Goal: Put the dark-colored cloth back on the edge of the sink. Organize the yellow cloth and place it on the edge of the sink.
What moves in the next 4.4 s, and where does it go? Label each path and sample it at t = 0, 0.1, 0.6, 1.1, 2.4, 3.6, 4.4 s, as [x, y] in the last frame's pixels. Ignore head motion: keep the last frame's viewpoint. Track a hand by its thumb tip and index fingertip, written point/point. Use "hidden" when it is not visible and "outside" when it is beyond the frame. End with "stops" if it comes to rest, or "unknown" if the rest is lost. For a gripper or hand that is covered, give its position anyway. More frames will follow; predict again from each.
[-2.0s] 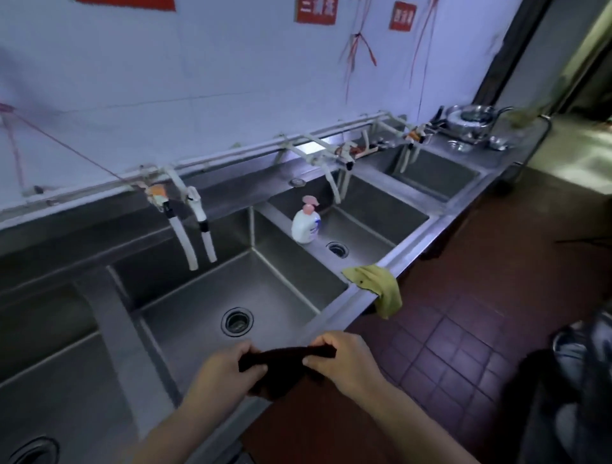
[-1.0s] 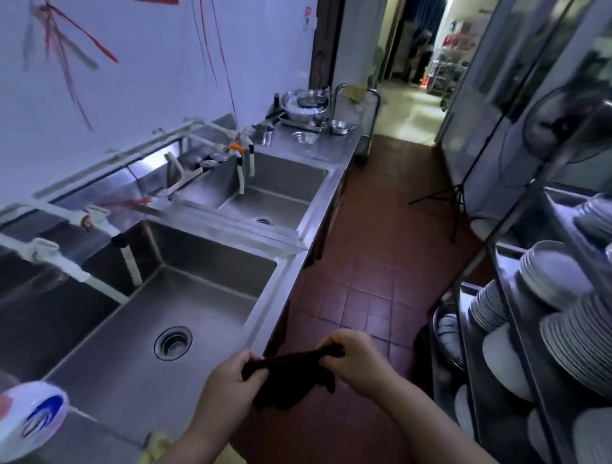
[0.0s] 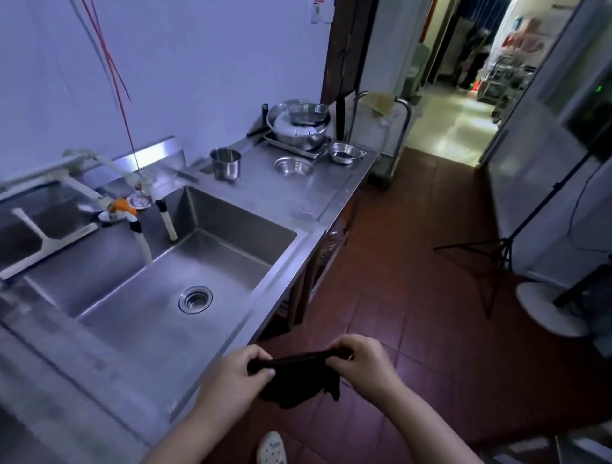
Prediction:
dark brown cloth: [299, 377] [303, 330] [299, 226] [281, 176] [287, 197] hidden hidden
left hand: [271, 376]/[272, 372] [280, 330]/[280, 326] [281, 231]/[286, 222] [267, 184]/[272, 175] [252, 249]/[248, 247] outside unknown
right hand: [329, 363]/[323, 358] [329, 320]/[326, 318] [319, 224]/[312, 217] [292, 174]/[289, 169] [267, 222]/[260, 230] outside unknown

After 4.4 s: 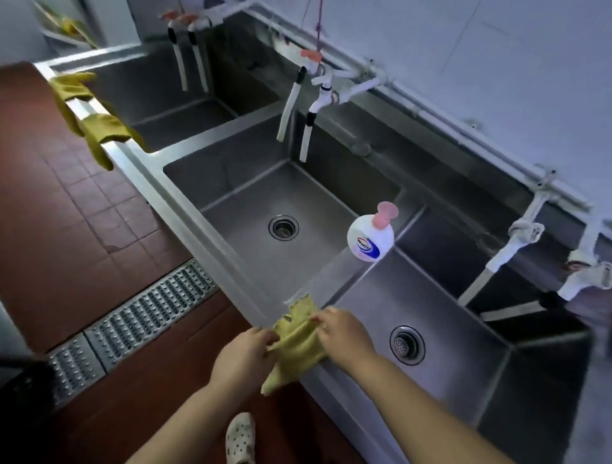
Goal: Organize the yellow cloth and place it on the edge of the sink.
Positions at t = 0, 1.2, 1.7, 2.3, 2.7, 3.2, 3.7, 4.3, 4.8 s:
yellow cloth: [295, 342] [306, 353] [306, 363] [344, 303] [305, 247] [245, 303] [267, 285] [255, 279] [265, 264]
left hand: [275, 346]/[282, 331] [300, 334]/[302, 306] [324, 339]/[331, 330] [322, 238]/[342, 230] [263, 238]/[262, 232] [202, 301]/[206, 296] [244, 260]/[249, 256] [239, 262]/[246, 244] [248, 289]/[243, 284]
right hand: [319, 322]/[309, 315] [334, 348]/[340, 326] [347, 341]/[344, 333] [398, 309]/[403, 312] [374, 290]/[376, 292] [292, 353]/[296, 355] [327, 298]/[326, 300] [286, 279]/[294, 280] [286, 256]/[292, 257]

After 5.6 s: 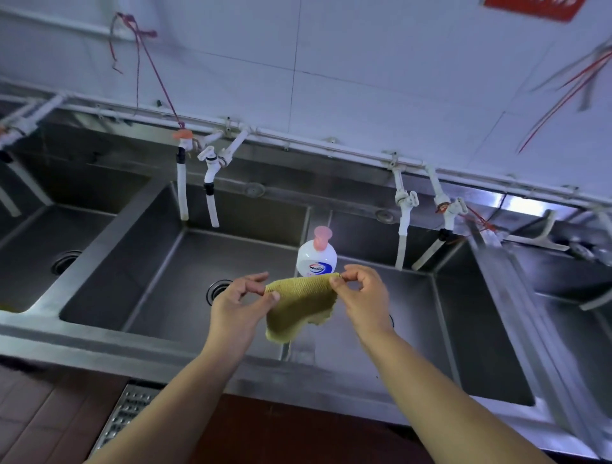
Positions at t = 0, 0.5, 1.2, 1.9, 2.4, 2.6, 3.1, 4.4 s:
yellow cloth: [299, 304] [292, 314] [235, 272] outside outside outside outside outside
white soap bottle with pink pump: [317, 258] [317, 258] [316, 261] [550, 402] outside outside outside outside
left hand: [276, 296]/[269, 297] [269, 284]/[265, 270] [250, 280]/[254, 273] [530, 370]/[535, 364] outside outside outside outside
right hand: [330, 275]/[338, 277] [324, 271]/[333, 273] [321, 236]/[328, 243] outside outside outside outside outside

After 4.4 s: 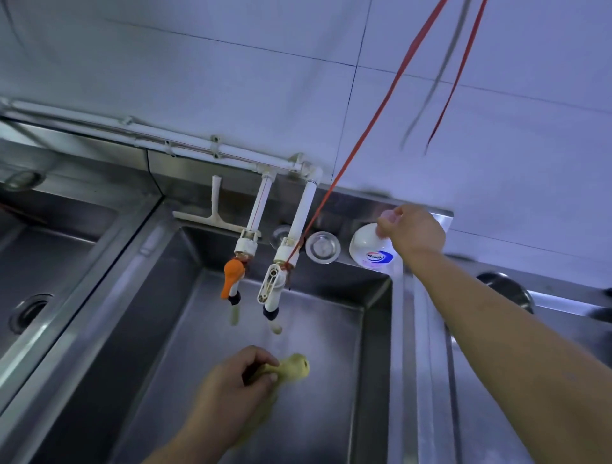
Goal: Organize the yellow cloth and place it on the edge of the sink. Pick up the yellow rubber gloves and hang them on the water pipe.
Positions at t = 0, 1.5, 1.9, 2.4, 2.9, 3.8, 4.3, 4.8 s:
yellow cloth: [273, 385] [409, 352] [423, 343] [412, 354] stops
left hand: [270, 381]/[278, 375] [387, 349]/[379, 315] [328, 379]/[334, 366] outside outside outside outside outside
right hand: [386, 224]/[391, 230] [443, 352]/[452, 346] [390, 361]/[388, 350] [59, 436]/[48, 454] outside outside outside outside

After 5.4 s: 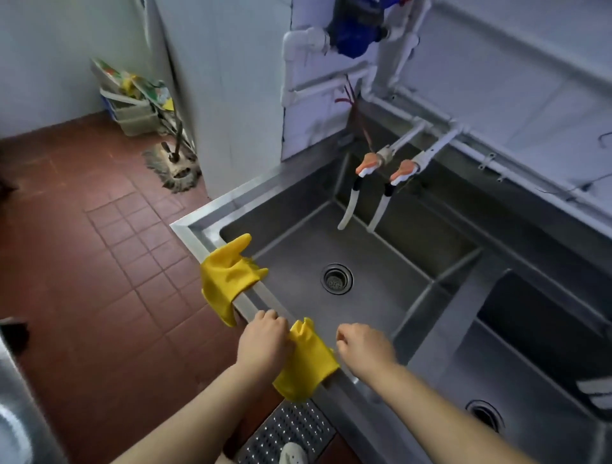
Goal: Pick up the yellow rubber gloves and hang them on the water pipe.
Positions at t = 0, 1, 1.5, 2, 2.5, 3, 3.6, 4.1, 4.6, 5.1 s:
yellow rubber glove: [304, 362] [224, 283] [236, 277] [254, 277] [395, 395] outside outside hidden hidden hidden
yellow rubber glove: [228, 276] [230, 253] [244, 252] [270, 277] [412, 395] outside outside hidden hidden hidden
left hand: [289, 333]/[284, 328] [201, 259]/[197, 255] [216, 247]/[216, 242] [258, 253]/[259, 245] [415, 379]/[425, 369] outside unknown
right hand: [340, 337]/[338, 338] [247, 231]/[245, 231] [251, 249]/[249, 238] [300, 273]/[303, 262] [458, 449]/[466, 423] outside unknown

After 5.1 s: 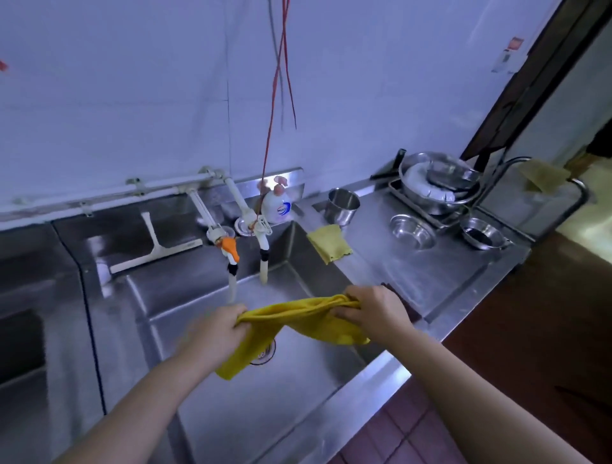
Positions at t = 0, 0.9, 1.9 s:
yellow rubber glove: [292, 320] [283, 189] [271, 199]
yellow rubber glove: [306, 320] [289, 192] [275, 200]
left hand: [246, 320]/[241, 329] [237, 143]/[245, 149] [246, 167]/[261, 183]
right hand: [330, 308]/[352, 310] [299, 182]/[309, 192] [286, 193]/[287, 192]

